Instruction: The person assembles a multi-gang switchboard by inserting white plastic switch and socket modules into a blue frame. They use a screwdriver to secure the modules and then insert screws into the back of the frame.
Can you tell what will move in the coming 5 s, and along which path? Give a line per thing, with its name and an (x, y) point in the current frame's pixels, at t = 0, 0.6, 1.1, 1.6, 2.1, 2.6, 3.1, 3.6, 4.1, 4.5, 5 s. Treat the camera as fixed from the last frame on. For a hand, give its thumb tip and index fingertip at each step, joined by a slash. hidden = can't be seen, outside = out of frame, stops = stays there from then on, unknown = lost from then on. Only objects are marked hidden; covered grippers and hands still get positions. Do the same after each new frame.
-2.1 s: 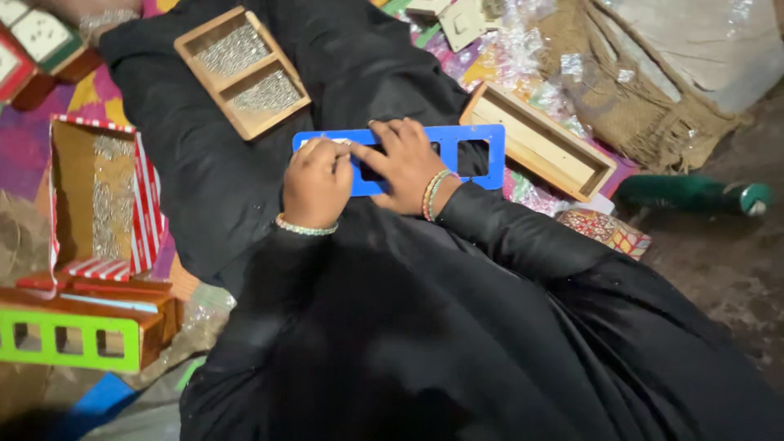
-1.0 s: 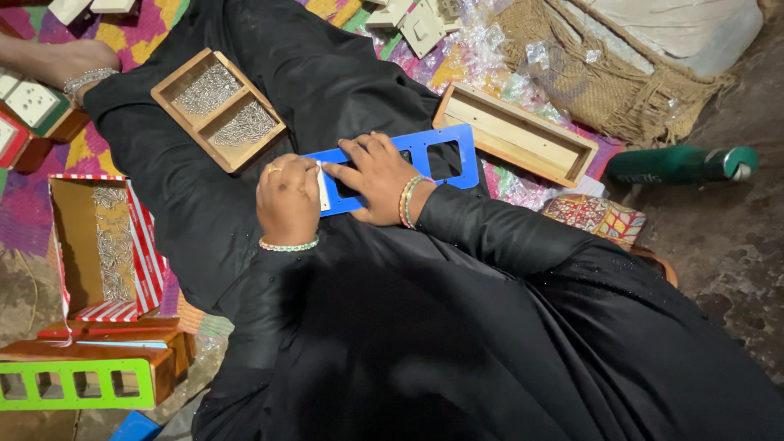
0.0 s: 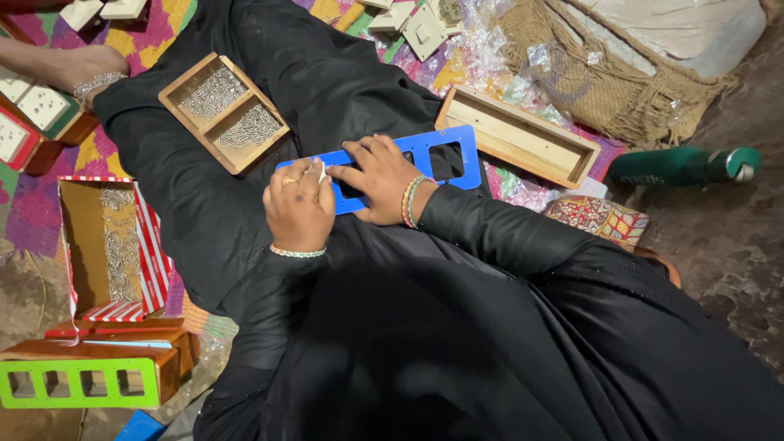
blue switchboard frame with white socket: (379, 170) (379, 172) (372, 180) (367, 187) (368, 188) (375, 198) (371, 196) (370, 187) (377, 178) (384, 173) (385, 173)
left hand: (326, 177)/(318, 162) (335, 186)/(321, 164) (164, 205)/(138, 187) outside/(345, 428) outside/(232, 423) (120, 285)/(122, 282) (170, 271)/(169, 273) (175, 279)/(170, 282) (124, 227)/(118, 225) (311, 203)/(309, 196) (325, 213)/(320, 206)
right hand: (357, 209)/(330, 168) (358, 210)/(332, 167) (354, 212)/(328, 170) (356, 217)/(331, 180) (350, 214)/(332, 176) (368, 231)/(345, 192) (363, 226)/(341, 187) (359, 219)/(338, 178) (359, 210)/(334, 171) stops

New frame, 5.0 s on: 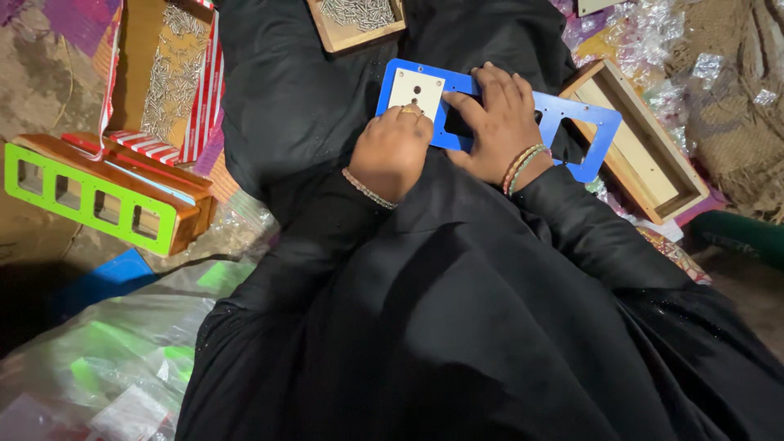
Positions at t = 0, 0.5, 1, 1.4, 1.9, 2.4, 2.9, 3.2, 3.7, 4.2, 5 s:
blue switchboard frame with white socket: (497, 121) (499, 120) (495, 118) (492, 112) (438, 8) (445, 21) (443, 20) (447, 23) (443, 26) (439, 30) (446, 40)
white square switch module: (597, 4) (597, 4) (597, 4) (597, 4) (597, 4) (597, 4) (597, 4) (597, 4) outside outside outside
left hand: (424, 137)/(424, 127) (431, 144)/(435, 123) (427, 155)/(427, 114) (411, 142)/(418, 69) (392, 99)/(342, 44) (394, 103)/(354, 48) (397, 100)/(360, 39) (399, 98)/(365, 31) (397, 99)/(364, 32) (396, 101)/(364, 33) (398, 107)/(370, 42)
right hand: (452, 147)/(450, 94) (453, 142)/(455, 94) (452, 141)/(454, 97) (451, 151)/(433, 103) (414, 288)/(369, 247) unknown

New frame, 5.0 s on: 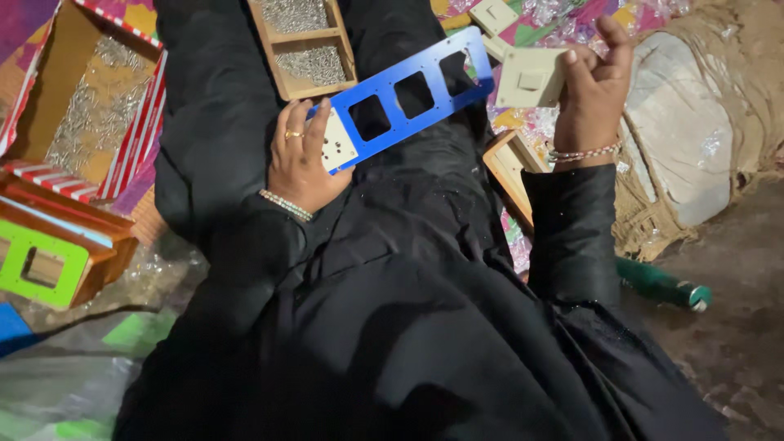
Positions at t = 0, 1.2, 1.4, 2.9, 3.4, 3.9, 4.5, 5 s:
blue switchboard frame with white socket: (394, 105) (412, 120) (414, 123) (409, 136) (372, 156) (357, 167) (365, 166) (366, 164)
white square switch module: (530, 78) (342, 156) (354, 156) (312, 209) (280, 266) (353, 237) (369, 227) (372, 219)
left hand: (347, 158)/(326, 100) (349, 167)/(332, 117) (349, 167)/(334, 118) (341, 192)/(323, 131) (310, 222)/(278, 165) (308, 229)/(281, 170) (315, 223)/(292, 162) (313, 222)/(289, 161)
right hand: (570, 55)/(602, 22) (402, 161)/(398, 102) (400, 168)/(392, 104) (386, 179)/(375, 127) (365, 210)/(337, 149) (366, 211)/(342, 150) (369, 205)/(350, 153) (374, 192)/(367, 137)

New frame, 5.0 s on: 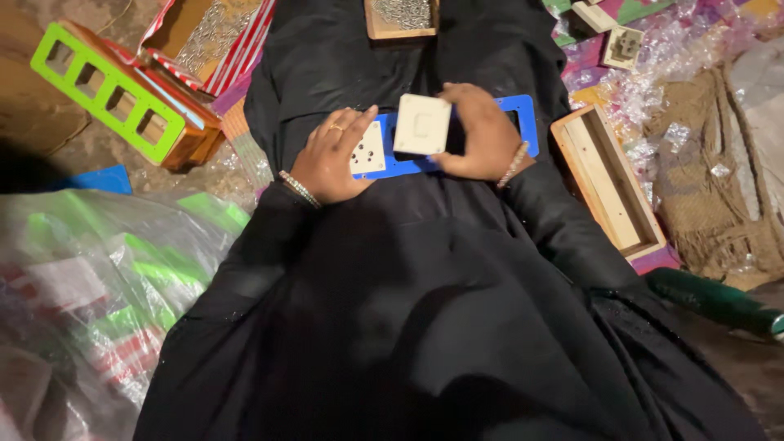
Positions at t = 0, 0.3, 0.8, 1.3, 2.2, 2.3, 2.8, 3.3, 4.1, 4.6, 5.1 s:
blue switchboard frame with white socket: (439, 138) (435, 142) (438, 140) (450, 142) (452, 149) stops
white square switch module: (423, 125) (449, 109) (435, 124) (441, 137) (451, 146) (462, 153) (483, 140) (497, 147) (476, 138) (471, 131) (458, 122)
yellow-handled screwdriver: hidden hidden hidden hidden hidden hidden hidden hidden hidden (275, 87) (260, 132)
left hand: (377, 172)/(371, 107) (371, 177)/(374, 111) (374, 177)/(385, 111) (388, 163)/(399, 103) (358, 118)/(345, 66) (281, 61)/(258, 43) (301, 61)/(308, 65) outside (301, 15)/(303, 25) (276, 101)/(273, 84) (275, 152)/(280, 147)
right hand: (438, 155)/(443, 100) (457, 143)/(465, 93) (446, 156)/(450, 102) (451, 165)/(461, 108) (466, 150)/(465, 132) (479, 149)/(477, 135) (500, 128)/(501, 120) (516, 133)/(515, 122) (498, 129)/(500, 124) (496, 119)/(498, 114) (483, 119)/(483, 116)

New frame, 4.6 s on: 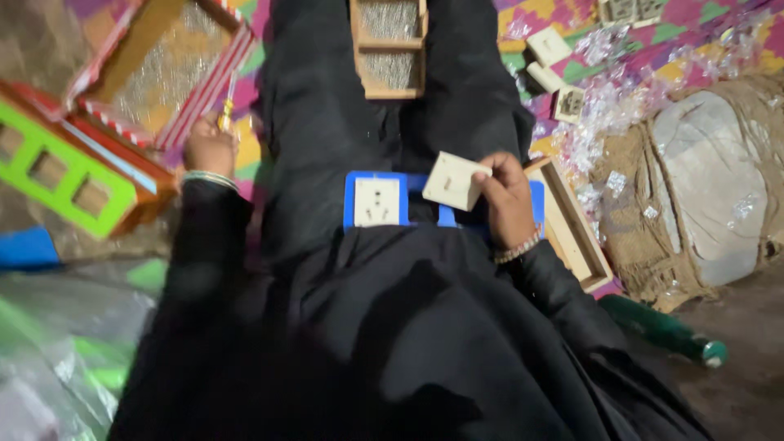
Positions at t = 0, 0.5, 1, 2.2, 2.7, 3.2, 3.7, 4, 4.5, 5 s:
white square switch module: (456, 181) (445, 174) (392, 228) (359, 237) (357, 243) (343, 257) (344, 258) (342, 263) (347, 254) (358, 257)
yellow-handled screwdriver: (227, 113) (232, 183) (282, 267) (297, 302) (301, 294) (301, 290) (303, 290) (301, 289) (303, 287) (313, 285)
left hand: (228, 128)/(223, 108) (250, 205)/(255, 197) (313, 274)/(300, 259) (302, 310)/(290, 299) (306, 303)/(294, 302) (307, 298)/(297, 296) (310, 302)/(297, 297) (308, 294)/(304, 292) (311, 294)/(300, 286) (318, 292)/(304, 282)
right hand: (480, 172)/(482, 168) (470, 173)/(470, 170) (420, 214)/(422, 209) (353, 244)/(349, 214) (348, 253)/(348, 226) (343, 270)/(338, 247) (344, 272)/(340, 251) (343, 276)/(336, 256) (347, 269)/(345, 244) (356, 281)/(353, 248)

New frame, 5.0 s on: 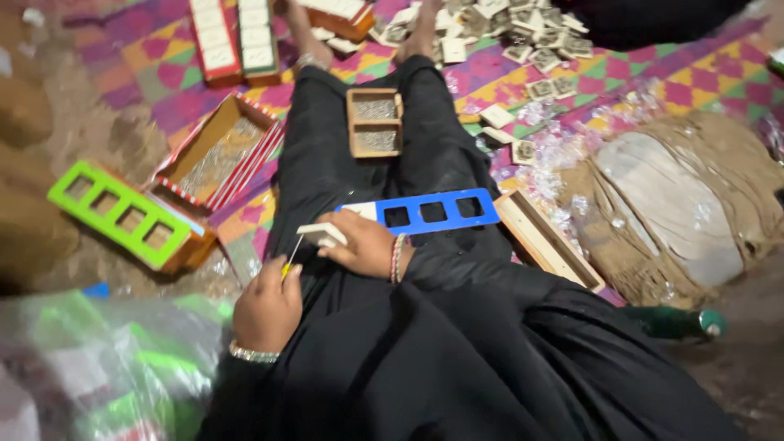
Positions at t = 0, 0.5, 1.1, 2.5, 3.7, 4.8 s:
left hand: (293, 270)/(283, 261) (292, 274)/(282, 269) (291, 274)/(291, 276) (296, 273)/(278, 266) (287, 273)/(277, 272) (292, 272)/(290, 275)

